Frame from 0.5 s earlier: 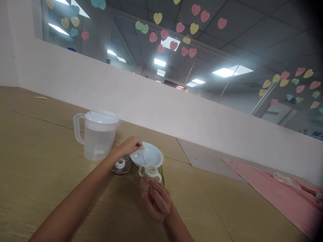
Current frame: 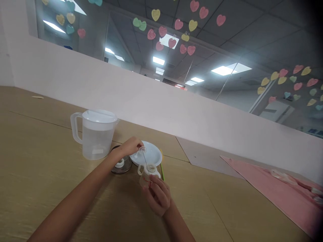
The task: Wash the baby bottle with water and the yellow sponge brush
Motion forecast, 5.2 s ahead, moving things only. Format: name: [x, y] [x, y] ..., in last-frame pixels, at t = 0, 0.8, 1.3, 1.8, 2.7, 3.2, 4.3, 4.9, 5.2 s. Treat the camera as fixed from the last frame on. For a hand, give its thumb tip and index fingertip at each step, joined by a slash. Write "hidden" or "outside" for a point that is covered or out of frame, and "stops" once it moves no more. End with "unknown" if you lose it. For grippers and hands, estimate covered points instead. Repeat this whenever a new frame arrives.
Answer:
clear silicone bottle nipple: [141, 150] [142, 150] [141, 151] [141, 152] [141, 152] [141, 153] [140, 151] [145, 156] [147, 157]
left hand: [139, 148]/[141, 153] [138, 148]/[141, 152] [138, 149]/[143, 152] [138, 149]/[143, 153] [138, 149]/[143, 153] [137, 151]/[142, 154] [137, 150]/[140, 153] [143, 155]/[146, 158] [146, 154]/[148, 158]
right hand: [147, 185]/[143, 189] [147, 186]/[145, 190] [150, 184]/[148, 188] [153, 181]/[150, 186] [150, 186]/[148, 190] [152, 189]/[150, 193] [145, 192]/[143, 196] [155, 178]/[152, 173] [154, 176]/[152, 171]

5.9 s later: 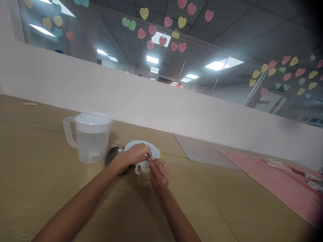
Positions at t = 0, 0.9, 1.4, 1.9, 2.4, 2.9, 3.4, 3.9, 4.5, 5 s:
clear silicone bottle nipple: [149, 159] [144, 147] [140, 147] [142, 149] [156, 146] [151, 162] hidden hidden [160, 166] [163, 164]
white bottle collar ring: hidden hidden hidden hidden hidden hidden [117, 164] [158, 168] [164, 175] [163, 169]
thin wire straw brush: hidden [149, 157] [149, 153] [150, 154] [147, 154] [144, 154] [141, 153] stops
left hand: [148, 158]/[151, 161] [145, 147]/[147, 148] [140, 145]/[142, 148] [144, 150]/[144, 152] [155, 150]/[153, 154] [145, 160]/[148, 161] [117, 160]/[116, 160] [154, 165]/[155, 168] [160, 159]/[155, 161] [162, 159]/[162, 158]
right hand: [152, 164]/[148, 160] [152, 170]/[149, 174] [160, 167]/[159, 172] [160, 158]/[158, 158] [161, 158]/[159, 158] [161, 158]/[159, 158] [163, 158]/[161, 157] [150, 168]/[163, 156] [157, 169]/[166, 165] [156, 163]/[164, 160]

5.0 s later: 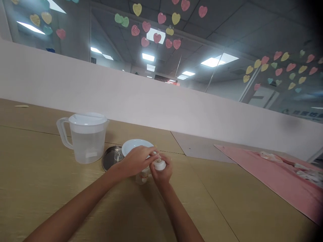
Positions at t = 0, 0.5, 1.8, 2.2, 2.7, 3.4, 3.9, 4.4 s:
clear baby bottle with white handles: [143, 177] [141, 169] [138, 170] stops
clear silicone bottle nipple: [159, 160] [149, 154] hidden [143, 157] stops
white bottle collar ring: [159, 165] [148, 157] hidden [142, 161] stops
left hand: [158, 155]/[158, 155] [143, 174]/[137, 154] [138, 174]/[136, 162] [139, 174]/[137, 161] [139, 173]/[140, 160] [140, 174]/[139, 158] [138, 174]/[137, 157] [137, 173]/[138, 157]
right hand: [152, 160]/[161, 157] [143, 159]/[150, 154] unknown

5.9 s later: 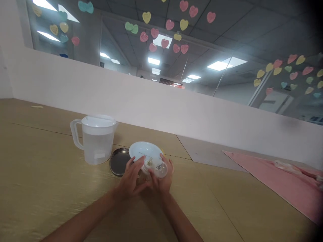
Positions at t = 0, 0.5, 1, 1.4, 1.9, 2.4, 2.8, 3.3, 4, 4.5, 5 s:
clear dome bottle cap: [161, 169] [150, 163] [150, 163] [151, 163] [150, 163] [152, 163] [152, 164] [168, 159] [159, 161] hidden hidden
left hand: [147, 182]/[145, 165] [144, 177]/[144, 159] [142, 177]/[145, 160] [143, 176]/[146, 160] [145, 178]/[145, 160] [146, 178]/[146, 162] [146, 179]/[147, 162] stops
right hand: [151, 170]/[159, 159] [146, 167]/[150, 160] [147, 168]/[149, 161] [147, 168]/[149, 162] [146, 168]/[149, 163] [150, 167]/[151, 165] [149, 168]/[153, 158] [163, 162]/[172, 154] [160, 162]/[162, 153] [153, 164]/[151, 160] [153, 167]/[152, 157]

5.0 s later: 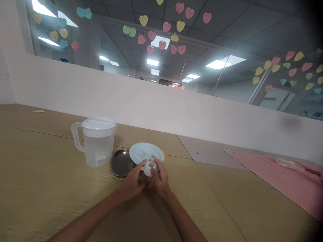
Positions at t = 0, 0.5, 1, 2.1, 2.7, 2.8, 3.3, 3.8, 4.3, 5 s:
clear silicone bottle nipple: [152, 162] [153, 164] [152, 163] [179, 157] [162, 157] [161, 157] [167, 157] [164, 156] stops
white bottle collar ring: [150, 167] [152, 167] [151, 167] [174, 157] [159, 160] [158, 160] [165, 162] [162, 160] [161, 161] [159, 160]
right hand: [153, 168]/[152, 157] [152, 169]/[160, 156] [149, 171]/[156, 158] [170, 158]/[179, 155] [159, 160]/[160, 155] [158, 160]/[159, 155] [167, 158]/[165, 158] [164, 157]/[162, 155] [161, 159]/[162, 157] [159, 159]/[161, 155]

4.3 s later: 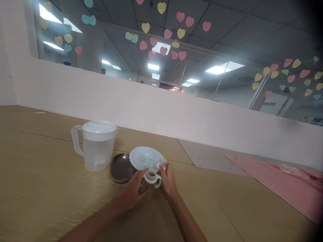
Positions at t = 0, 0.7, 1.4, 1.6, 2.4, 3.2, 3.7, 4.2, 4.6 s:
clear silicone bottle nipple: [165, 162] [164, 162] [149, 180] [150, 183] hidden [151, 183] [167, 164] [160, 166] [156, 164]
white bottle collar ring: [161, 166] [160, 165] [143, 173] [144, 174] [145, 176] [147, 182] [137, 162] [138, 162] [145, 163]
left hand: [150, 189]/[150, 169] [149, 189]/[149, 168] [144, 184]/[142, 168] [143, 183]/[146, 172] [143, 184]/[147, 173] [147, 188]/[150, 175] [139, 166]/[136, 156] [137, 163]/[137, 158] [129, 160]/[128, 153]
right hand: [161, 164]/[162, 163] [160, 164]/[161, 160] [146, 182]/[146, 176] [145, 182]/[145, 175] [146, 185]/[144, 181] [153, 184]/[148, 181] [165, 163]/[166, 160] [160, 165]/[160, 162] [162, 165]/[160, 159]

